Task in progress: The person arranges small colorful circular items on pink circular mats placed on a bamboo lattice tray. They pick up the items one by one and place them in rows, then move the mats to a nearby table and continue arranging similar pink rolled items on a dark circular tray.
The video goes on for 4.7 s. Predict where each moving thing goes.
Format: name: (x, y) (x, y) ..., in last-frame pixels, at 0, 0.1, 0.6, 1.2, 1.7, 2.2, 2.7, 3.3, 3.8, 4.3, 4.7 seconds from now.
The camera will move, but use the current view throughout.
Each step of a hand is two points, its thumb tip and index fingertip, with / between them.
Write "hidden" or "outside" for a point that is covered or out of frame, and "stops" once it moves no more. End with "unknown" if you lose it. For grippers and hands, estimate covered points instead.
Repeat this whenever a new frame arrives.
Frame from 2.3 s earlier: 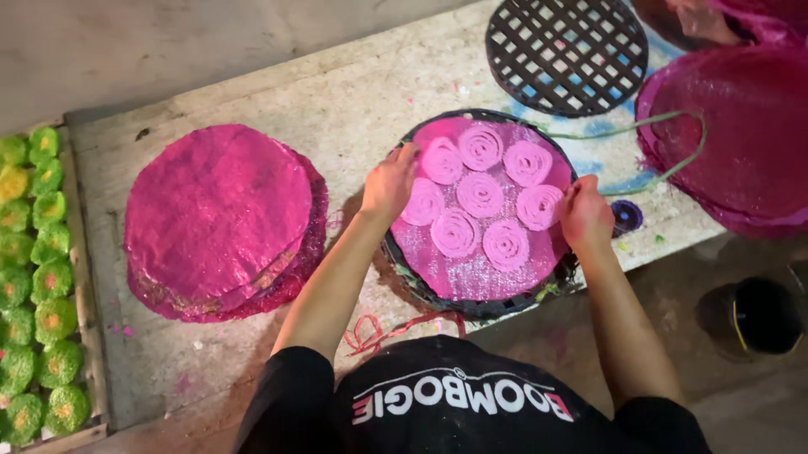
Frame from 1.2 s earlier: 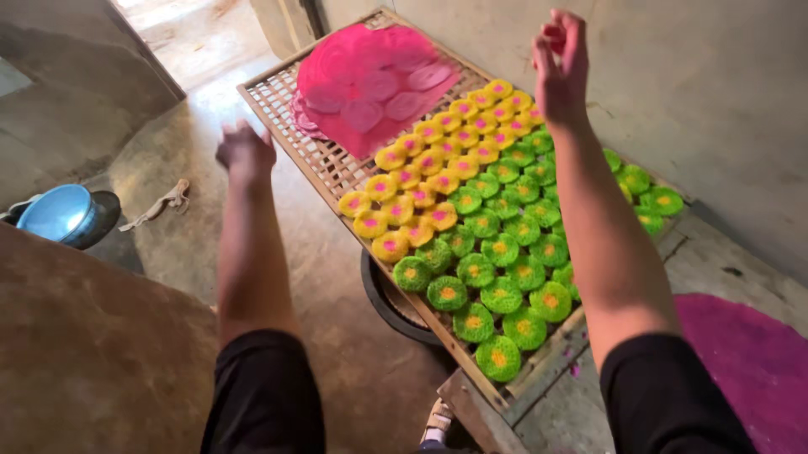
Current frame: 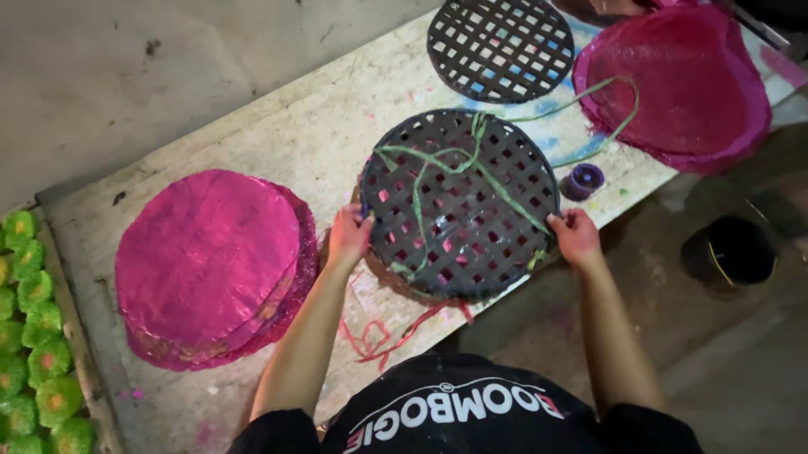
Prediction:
pink round mesh mat: hidden hidden (481, 172) (481, 172) (470, 191) (466, 210) (468, 223) (153, 318) outside hidden hidden
black lattice tray with green string: (458, 202) (465, 210) (501, 51) (493, 48) stops
black lattice tray: hidden hidden (465, 207) (465, 207) (465, 207) (465, 207) (465, 207) (465, 207) (465, 207) (465, 207) (440, 185)
small clear cup: hidden hidden (446, 134) (535, 206) (610, 156) (573, 142) stops
small blue cup: hidden hidden (380, 226) (522, 237) hidden hidden hidden hidden hidden hidden hidden
pink spiral cracker: hidden hidden (463, 191) (463, 191) (463, 191) (463, 191) (467, 212) (88, 363) hidden hidden hidden
left hand: (372, 219)/(361, 210) (373, 213)/(369, 207) (390, 245)/(372, 199) (521, 267)/(517, 216) (395, 203)/(381, 183) (377, 210)/(366, 195) (386, 187)/(375, 189) outside outside (178, 289)/(177, 281) (356, 208)/(345, 194)
right hand: (552, 215)/(561, 215) (565, 213)/(573, 213) (518, 102)/(540, 89) (526, 220)/(517, 182) (591, 167)/(614, 131) (539, 191)/(545, 180) (541, 185)/(548, 183) (139, 209)/(152, 208) outside (332, 209)/(330, 198) (518, 219)/(536, 209)

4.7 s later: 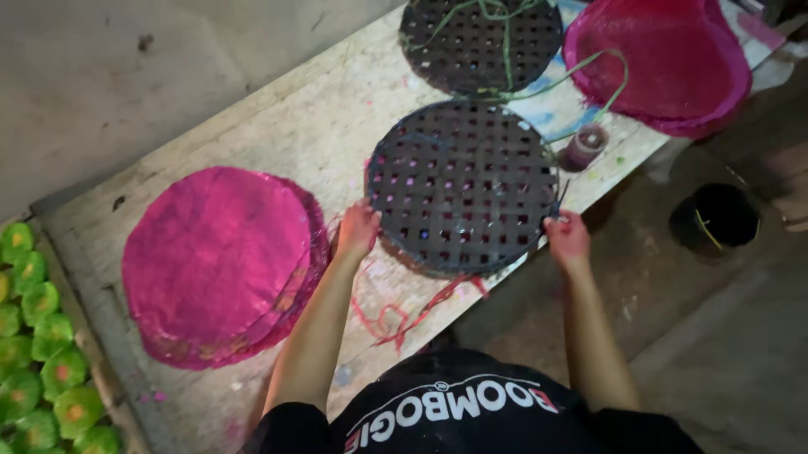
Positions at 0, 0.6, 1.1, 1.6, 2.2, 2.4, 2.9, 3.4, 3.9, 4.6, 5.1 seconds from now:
pink round mesh mat: hidden (472, 197) (472, 197) (472, 197) (472, 197) (472, 197) (472, 197) (468, 204) (474, 208) (444, 224) outside
black lattice tray: (462, 187) (476, 97) (491, 48) (491, 48) (491, 48) (491, 48) (491, 48) (491, 48) (491, 48) (491, 48) hidden
small blue cup: hidden (431, 258) (438, 260) (457, 211) (561, 190) hidden hidden hidden hidden hidden hidden
small purple cup: hidden hidden (447, 126) (598, 124) (634, 125) (687, 69) (633, 62) (633, 62) (633, 62) hidden hidden
pink spiral cracker: hidden hidden hidden (504, 133) (504, 133) (504, 132) (502, 125) (469, 142) (472, 147) (402, 173) outside
pink spiral cracker: hidden hidden (507, 158) (507, 158) (507, 158) (507, 158) (507, 158) (507, 158) (503, 166) (444, 174) outside
pink spiral cracker: hidden (528, 191) (528, 191) (528, 191) (528, 191) (528, 191) (528, 191) (528, 191) (525, 195) (485, 185) outside
pink spiral cracker: hidden (425, 170) (425, 170) (425, 170) (425, 170) (425, 170) (425, 170) (425, 170) (429, 177) (374, 200) outside
pink spiral cracker: hidden (466, 193) (466, 193) (466, 193) (466, 193) (466, 193) (466, 193) (466, 193) (468, 198) (423, 215) outside
pink spiral cracker: hidden (505, 239) (505, 239) (505, 239) (505, 239) (505, 239) (505, 239) (505, 239) (506, 244) (485, 244) outside
pink spiral cracker: hidden (461, 233) (461, 233) (461, 233) (461, 233) (461, 233) (461, 233) (461, 233) (462, 243) (425, 274) outside
pink spiral cracker: hidden (417, 206) (417, 206) (417, 206) (417, 206) (417, 206) (417, 206) (417, 206) (422, 219) (372, 250) outside
left hand: (375, 215)/(362, 201) (361, 212)/(354, 197) (444, 276)/(438, 239) (468, 228)/(455, 192) (551, 208)/(553, 156) (505, 139)/(490, 124) (496, 130)/(484, 127) (391, 197)/(377, 182) (402, 201)/(388, 195) (330, 235)/(326, 227) outside
right hand: (546, 219)/(564, 208) (576, 146)/(577, 128) (431, 142)/(444, 117) (573, 170)/(576, 140) (558, 198)/(579, 158) (612, 144)/(647, 105) (560, 165)/(570, 146) (547, 183)/(554, 177) (548, 172)/(552, 170) (495, 151)/(504, 154) outside

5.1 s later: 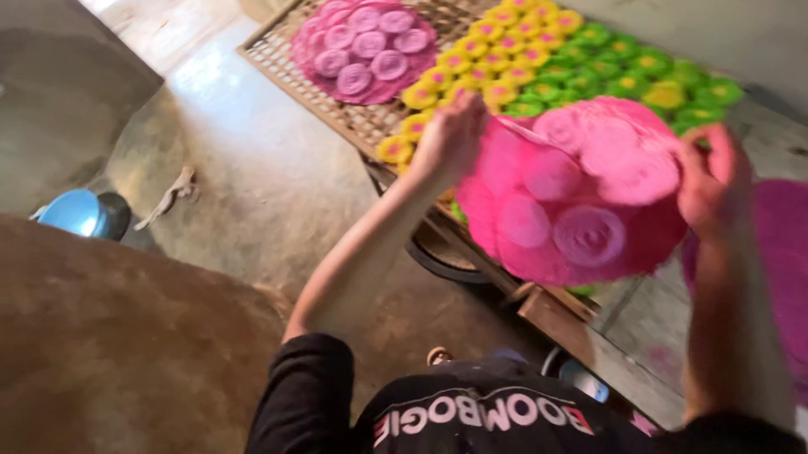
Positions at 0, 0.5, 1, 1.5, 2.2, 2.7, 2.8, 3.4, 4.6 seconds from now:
pink round mesh mat: (571, 189) (362, 19) (335, 57) (344, 78) stops
pink spiral cracker: (564, 130) outside (343, 8) (369, 38) (349, 44) (377, 49) (389, 103) (407, 149) (341, 81)
pink spiral cracker: (611, 145) outside (362, 38) (383, 52) (425, 131) (419, 102) (419, 102) (425, 125) (359, 70)
pink spiral cracker: (638, 177) outside (370, 73) (381, 91) stops
pink spiral cracker: (590, 174) (342, 2) (335, 58) (334, 81) (332, 108) stops
pink spiral cracker: (550, 173) (368, 23) (345, 72) (344, 102) stops
pink spiral cracker: (590, 235) (392, 53) (345, 104) (359, 126) stops
pink spiral cracker: (524, 219) (341, 49) (308, 77) (322, 100) stops
pink spiral cracker: (502, 161) (325, 30) (315, 85) (312, 125) stops
left hand: (483, 115)/(487, 119) outside (291, 36)/(285, 25) (362, 45)/(362, 38) (352, 49)/(353, 42) (387, 68)/(397, 63) (389, 98)/(401, 90) (422, 129)/(427, 123) (364, 63)/(370, 51)
right hand: (685, 153)/(691, 159) outside (393, 76)/(397, 69) (382, 55)/(387, 56) (429, 133)/(440, 136) (415, 113)/(423, 117) (418, 138)/(409, 132) (407, 164)/(420, 158) (374, 93)/(381, 81)

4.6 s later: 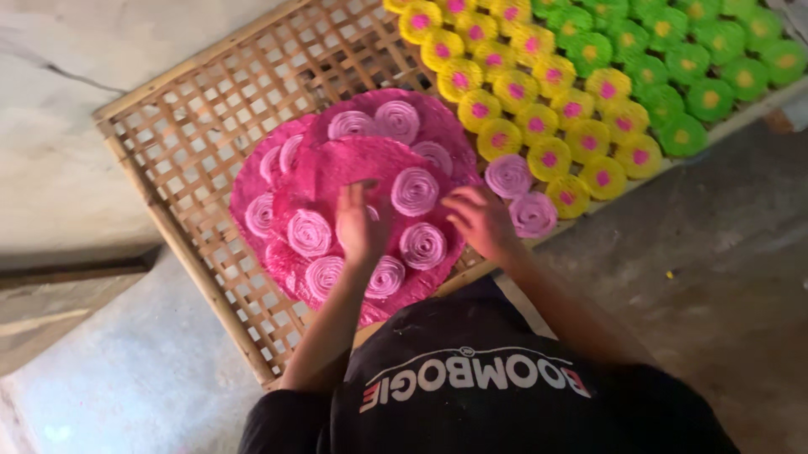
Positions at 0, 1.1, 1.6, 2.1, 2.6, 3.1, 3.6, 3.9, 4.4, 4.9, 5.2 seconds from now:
pink round mesh mat: (364, 224) (318, 249) (309, 249) (274, 269) (260, 279) (230, 251) (225, 215) stops
pink spiral cracker: (414, 192) (361, 20) outside stops
pink spiral cracker: (309, 233) (309, 233) (309, 233) (309, 233) (307, 204) (304, 165) (395, 41) (371, 40) (299, 16) stops
pink spiral cracker: (343, 243) (343, 243) (343, 243) (343, 243) (343, 243) (343, 243) (343, 243) (272, 221) (360, 109) (385, 71) (329, 44)
pink spiral cracker: (423, 245) (423, 245) (423, 245) (423, 245) (423, 245) (423, 245) (423, 245) (423, 245) (310, 277) (311, 275) (358, 223)
left hand: (381, 200)/(373, 181) (220, 216)/(215, 219) (201, 237)/(214, 237) (166, 267)/(172, 267) (211, 284)/(206, 278) (181, 211)/(173, 200) (257, 230)/(244, 215) (261, 223)/(252, 223) (301, 250)/(283, 225) (302, 272)/(296, 268) (363, 248)/(347, 229)
right hand: (450, 215)/(447, 198) (366, 15)/outside (353, 106)/(345, 87) (302, 233)/(292, 226) (255, 277)/(252, 264) (306, 165)/(301, 159) (407, 32)/(406, 17) (395, 49)/(393, 14) (367, 100)/(368, 101) (403, 89)/(411, 46) (363, 199)/(348, 217)

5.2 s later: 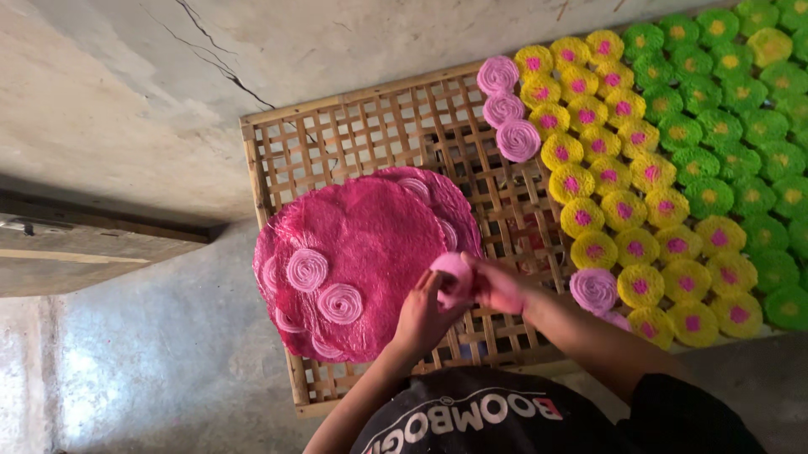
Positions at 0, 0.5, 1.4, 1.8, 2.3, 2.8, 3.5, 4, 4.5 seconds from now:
pink spiral cracker: (451, 277) (519, 166) (523, 161) (527, 166) (542, 153) stops
pink spiral cracker: (340, 303) (341, 297) (342, 284) (362, 277) (524, 201) (547, 182) (543, 191) (549, 195) (559, 184)
left hand: (461, 305)/(447, 282) (331, 294)/(318, 278) (335, 292)/(324, 289) (365, 280)/(362, 280) (373, 262)/(366, 250) (349, 280)/(344, 271) (348, 286)/(344, 278) (353, 282)/(351, 274) (356, 280)/(352, 268)
right hand: (470, 256)/(446, 271) (522, 167)/(530, 160) (531, 157)/(531, 157) (529, 170)/(530, 168) (531, 198)/(529, 188) (547, 181)/(554, 164) (555, 190)/(553, 170) (556, 187)/(559, 174) (524, 186)/(527, 176)

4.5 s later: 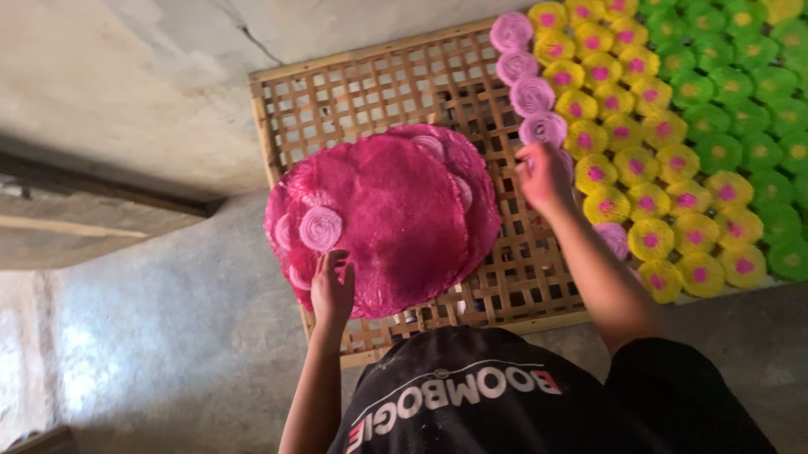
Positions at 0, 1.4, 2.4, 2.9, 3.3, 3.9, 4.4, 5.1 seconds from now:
pink round mesh mat: (376, 227) (376, 227) (462, 233) (654, 151) (685, 129) (742, 88) stops
pink spiral cracker: (321, 228) (550, 189) (540, 182) stops
pink spiral cracker: hidden hidden hidden (391, 199) (379, 192) (546, 212) (579, 199) (588, 171)
pink spiral cracker: hidden hidden hidden (421, 184) (421, 184) (426, 182) (435, 184) (552, 245)
left hand: (350, 265)/(346, 253) (413, 271)/(410, 252) (464, 258)/(446, 234) (400, 230)/(385, 217) (372, 183)/(355, 182) (445, 190)/(426, 170) (443, 182)/(435, 173) (447, 243)/(439, 219)
right hand: (518, 164)/(521, 153) (555, 183)/(566, 164) (478, 197)/(481, 190) (678, 96)/(686, 86) unknown

